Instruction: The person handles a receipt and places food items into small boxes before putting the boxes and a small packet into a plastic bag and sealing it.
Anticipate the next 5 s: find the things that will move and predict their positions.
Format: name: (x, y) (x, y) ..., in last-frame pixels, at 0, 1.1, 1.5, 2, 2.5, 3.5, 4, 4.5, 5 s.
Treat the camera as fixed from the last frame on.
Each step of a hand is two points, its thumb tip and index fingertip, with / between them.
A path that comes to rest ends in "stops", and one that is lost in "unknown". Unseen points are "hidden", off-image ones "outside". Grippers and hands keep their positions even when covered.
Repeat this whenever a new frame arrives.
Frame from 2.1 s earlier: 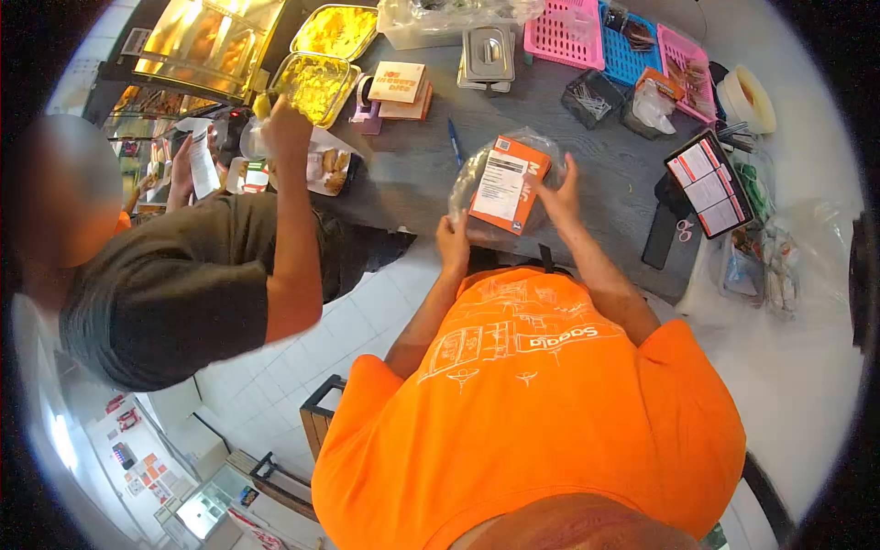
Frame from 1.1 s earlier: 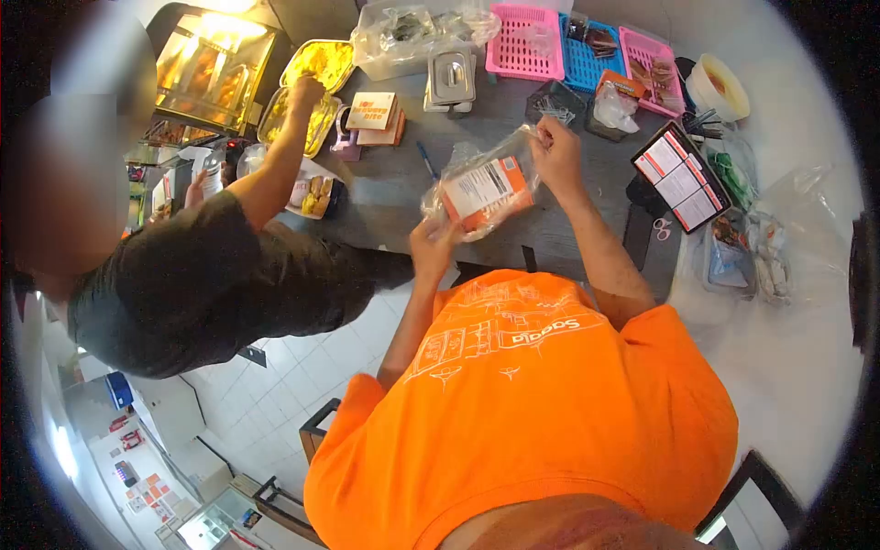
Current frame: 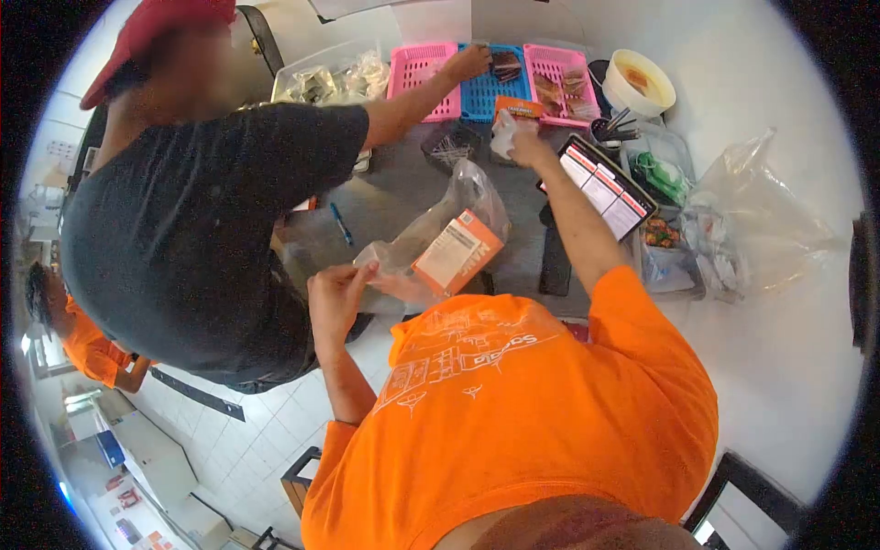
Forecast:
clear plastic bag: (440, 243) (460, 240) (460, 240) (460, 240) (460, 240) (460, 240) (460, 240) (460, 240) (440, 249)
clear disposable plastic glove: (507, 135) (548, 126) (514, 128) (522, 123) (538, 118) (446, 136) (370, 170) (457, 167) hidden
left hand: (374, 267)/(364, 275) (504, 149)/(507, 131) (498, 123)/(502, 111) (514, 123)/(517, 105) (508, 137)/(510, 122) (428, 128)/(435, 116) (344, 181)/(363, 165) (417, 258)/(402, 212) (394, 321)/(396, 319)
right hand: (513, 149)/(516, 145) (583, 95)/(579, 91) (519, 121)/(521, 114) (533, 126)/(541, 126) (567, 110)/(565, 109) (555, 90)/(562, 82) (502, 129)/(505, 123) (449, 179)/(438, 159) (411, 309)/(401, 304)

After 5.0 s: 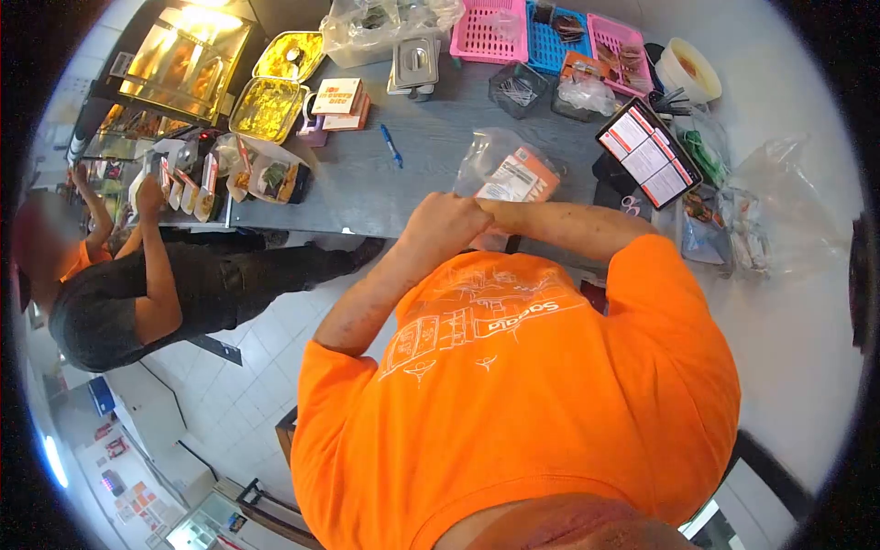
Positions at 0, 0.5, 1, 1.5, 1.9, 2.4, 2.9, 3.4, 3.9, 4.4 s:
orange food box with receipt: (516, 187) (514, 187) (487, 192) (486, 200) (497, 195) (493, 190) (502, 175) (386, 194) (460, 165) (472, 163)
clear plastic bag: (505, 176) (507, 182) (492, 177) (497, 176) (519, 189) (501, 182) (505, 153) (370, 199) (469, 187) (484, 183)
left hand: (472, 228)/(472, 227) (463, 228)/(475, 224) (439, 212)/(428, 164) (486, 194)/(483, 157) (512, 203)/(515, 178) (506, 174)/(506, 148) (434, 127)/(444, 118) (340, 165)/(341, 169) (459, 165)/(455, 155) (467, 188)/(463, 174)
right hand: (468, 233)/(457, 227) (492, 216)/(470, 206) (589, 139)/(582, 104) (498, 185)/(496, 178) (506, 189)/(504, 166) (512, 208)/(496, 184) (550, 201)/(558, 157) (467, 186)/(417, 170) (520, 82)/(519, 82) (512, 70)/(512, 69)

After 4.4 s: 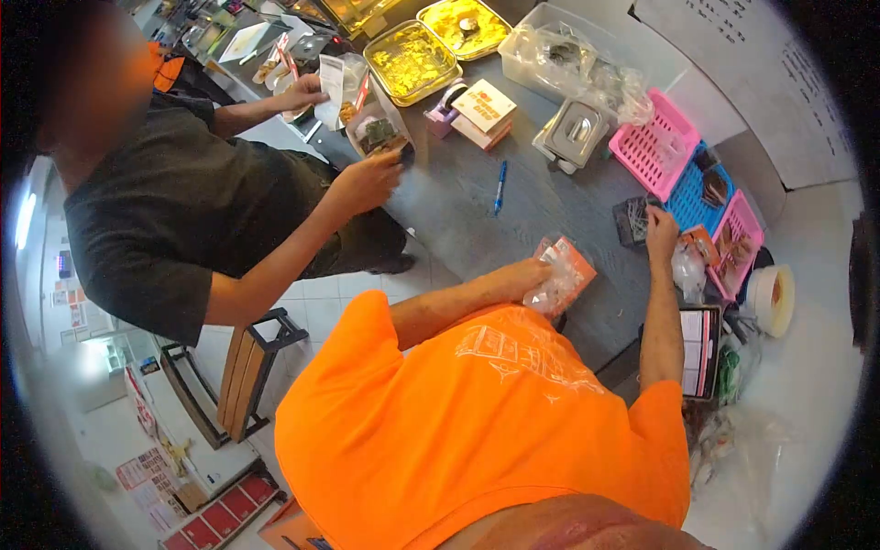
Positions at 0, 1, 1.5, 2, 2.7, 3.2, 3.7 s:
orange food box with receipt: (561, 275) (549, 288) (554, 289) (553, 290) (551, 296) (582, 371) (405, 505)
clear plastic bag: (555, 278) (545, 281) (546, 286) (546, 287) (551, 301) (592, 368) (410, 516)
small white zip tie: (648, 208) (559, 279) (549, 289) (555, 289) hidden hidden hidden
left hand: (542, 298)/(548, 282) (549, 279)/(548, 277) (543, 282)/(550, 278) (546, 286)/(551, 283) (538, 300)/(547, 289) (601, 372)/(608, 365) (408, 530)/(413, 523)
right hand: (650, 210)/(651, 208) (563, 292)/(566, 282) (552, 307)/(554, 301) (557, 296)/(572, 288) (570, 291)/(574, 284) (564, 401)/(589, 407) (390, 512)/(398, 509)

